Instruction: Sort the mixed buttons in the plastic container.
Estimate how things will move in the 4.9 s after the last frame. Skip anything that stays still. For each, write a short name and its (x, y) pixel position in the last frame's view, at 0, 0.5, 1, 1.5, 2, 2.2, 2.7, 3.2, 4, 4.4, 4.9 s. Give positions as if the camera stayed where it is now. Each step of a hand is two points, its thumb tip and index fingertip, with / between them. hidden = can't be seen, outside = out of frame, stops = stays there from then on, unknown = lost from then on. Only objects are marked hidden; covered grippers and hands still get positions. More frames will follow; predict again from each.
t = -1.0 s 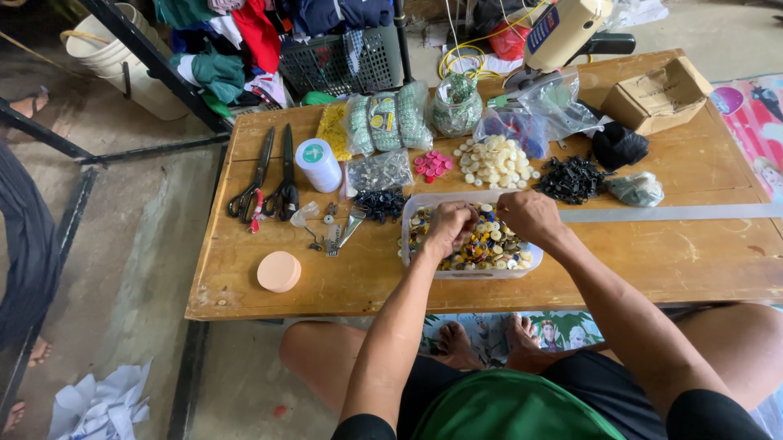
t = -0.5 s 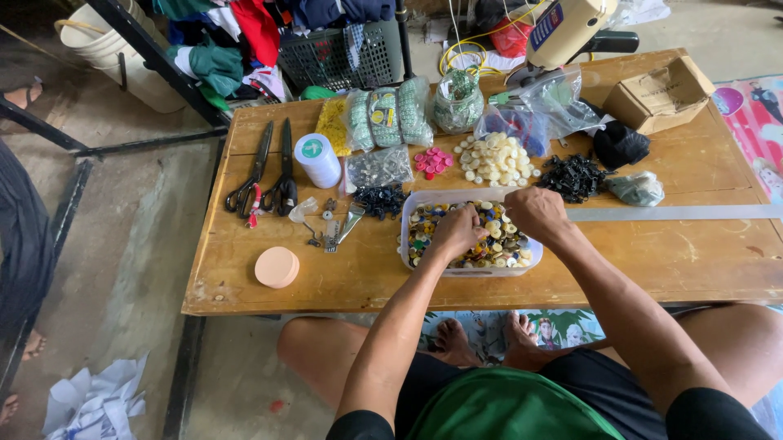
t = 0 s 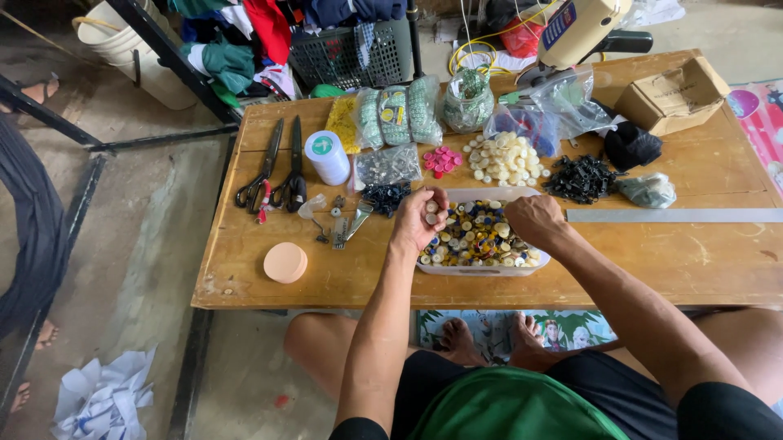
handful of cream buttons: (432, 214) hidden hidden hidden hidden hidden hidden hidden (467, 202) (474, 189) (480, 156)
left hand: (434, 191)/(443, 193) (466, 209)/(466, 207) (463, 214)/(460, 212) (458, 264)/(457, 265) (447, 240)/(441, 246) (443, 241)/(443, 243) (449, 239)/(455, 242) (446, 243)/(450, 241) (468, 184)/(468, 180) (462, 160)/(469, 173) (486, 138)/(489, 141)
right hand: (522, 219)/(523, 224) (512, 199)/(512, 207) (496, 206)/(495, 212) (474, 226)/(476, 230) (466, 243)/(467, 237) (469, 242)/(472, 238) (501, 201)/(495, 212) (494, 209)/(493, 223) (487, 146)/(483, 172) (473, 159)/(474, 176) (521, 177)/(518, 175)

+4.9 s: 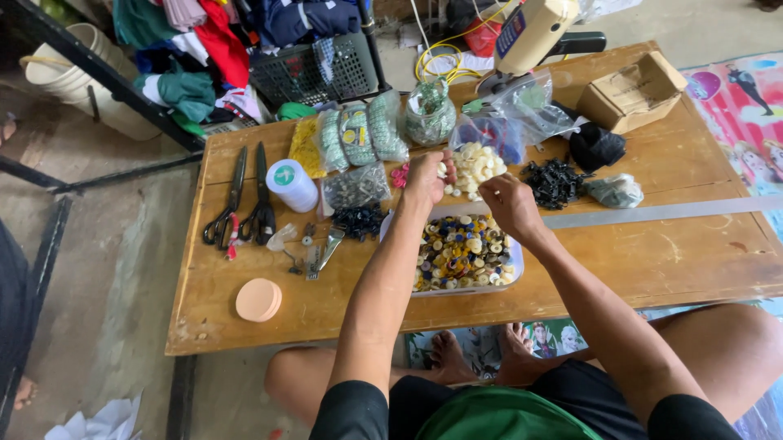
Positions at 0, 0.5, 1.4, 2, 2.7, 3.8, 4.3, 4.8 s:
handful of cream buttons: (442, 170) (484, 161) hidden hidden hidden hidden hidden hidden
left hand: (446, 151)/(449, 154) (477, 160)/(492, 158) (428, 209)/(440, 208) (466, 263)/(473, 259) (436, 251)/(438, 252) (411, 282)/(414, 283) (415, 279)/(415, 279) (424, 276)/(425, 276)
right hand: (482, 189)/(479, 187) (477, 204)/(477, 203) (487, 199)/(484, 196) (485, 238)/(480, 235) (463, 262)/(454, 256) (457, 252)/(453, 246) stops

